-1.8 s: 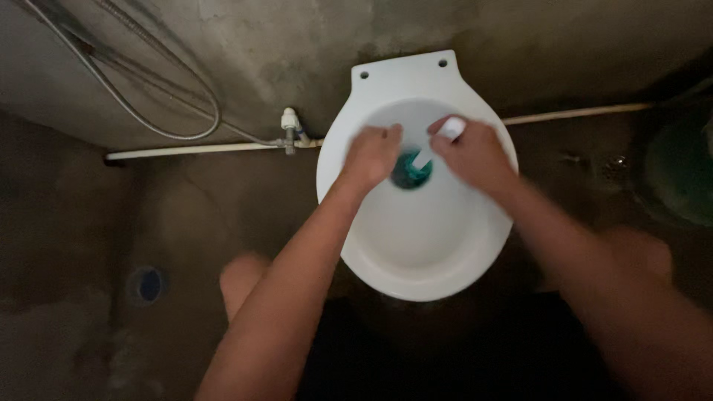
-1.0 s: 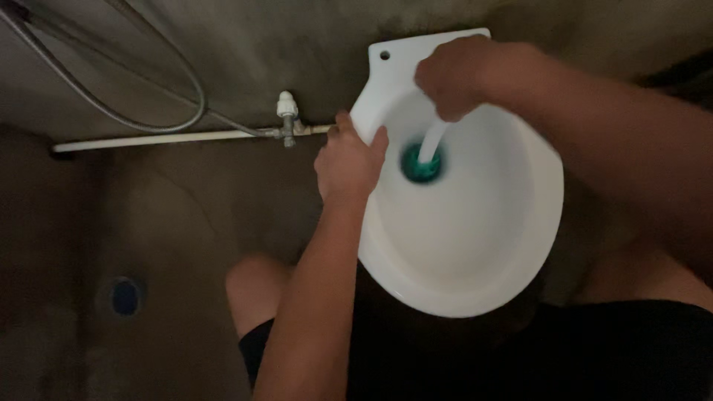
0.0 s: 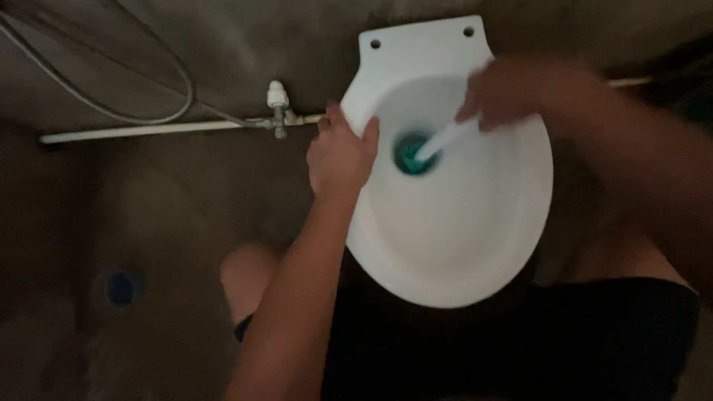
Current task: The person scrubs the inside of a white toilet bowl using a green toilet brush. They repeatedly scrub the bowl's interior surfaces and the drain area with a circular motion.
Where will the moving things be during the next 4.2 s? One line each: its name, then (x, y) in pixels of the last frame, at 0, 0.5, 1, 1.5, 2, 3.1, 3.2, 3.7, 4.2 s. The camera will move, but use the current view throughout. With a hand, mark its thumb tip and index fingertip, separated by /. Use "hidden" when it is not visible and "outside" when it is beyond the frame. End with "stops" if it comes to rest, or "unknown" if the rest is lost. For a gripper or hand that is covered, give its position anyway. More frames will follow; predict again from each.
green toilet brush with white handle: (448, 135) (446, 168) (420, 152) (421, 155) (429, 149) (403, 189) (406, 186) (427, 193) (435, 189)
right hand: (484, 131)/(462, 121) (467, 183)/(456, 176) (436, 142)/(444, 138) (454, 161)/(458, 155) (455, 164)/(464, 160) (417, 196)/(410, 205) (405, 193)/(397, 201) (422, 208)/(429, 214) (451, 233)/(454, 194)

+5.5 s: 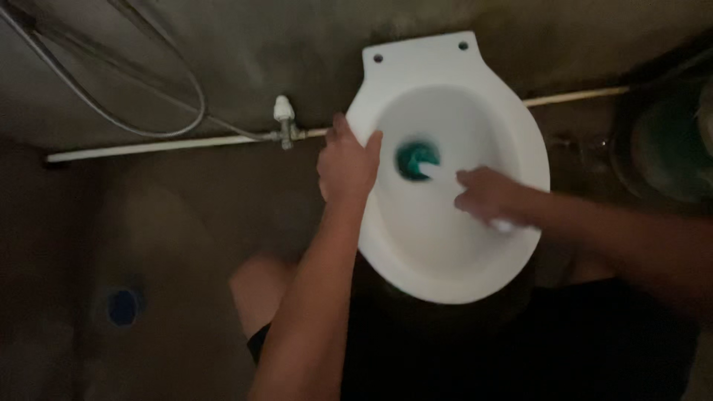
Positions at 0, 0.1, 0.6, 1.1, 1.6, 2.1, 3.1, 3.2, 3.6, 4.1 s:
green toilet brush with white handle: (450, 180) (449, 182) (448, 173) (441, 176) (447, 181) (457, 163) (422, 138) (424, 137) (450, 166) (441, 151)
right hand: (459, 198)/(458, 183) (459, 212)/(457, 191) (477, 195)/(456, 165) (478, 196)/(448, 166) (448, 206)/(456, 177) (471, 183)/(454, 158) (460, 151)/(448, 140) (465, 153)/(454, 140) (482, 181)/(472, 178) (469, 148)/(478, 149)

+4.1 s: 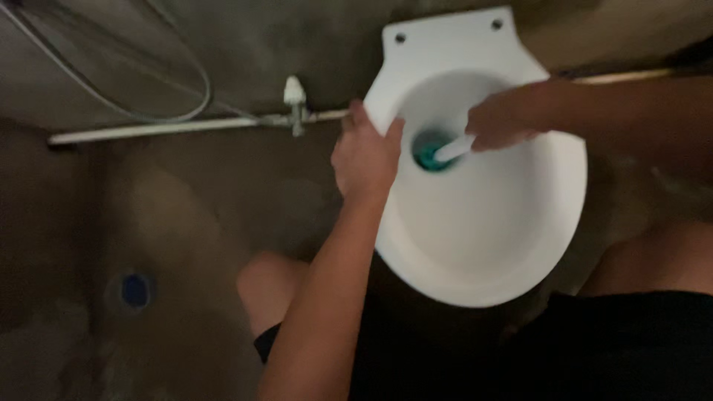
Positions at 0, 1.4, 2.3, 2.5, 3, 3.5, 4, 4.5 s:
green toilet brush with white handle: (460, 146) (454, 152) (463, 168) (447, 187) (430, 184) (427, 153) (421, 167) (412, 200)
left hand: (399, 120)/(351, 101) (398, 122)/(352, 108) (401, 119)/(353, 104) (397, 120)/(350, 105) (441, 201)/(417, 200) (404, 158)/(394, 157) (411, 176)/(403, 180) (411, 216)/(409, 229)
right hand: (492, 143)/(500, 144) (494, 152)/(500, 157) (478, 200)/(470, 186) (445, 183)/(445, 195) (455, 222)/(438, 224) (498, 101)/(531, 40) (499, 103)/(533, 44) (499, 106)/(530, 53)

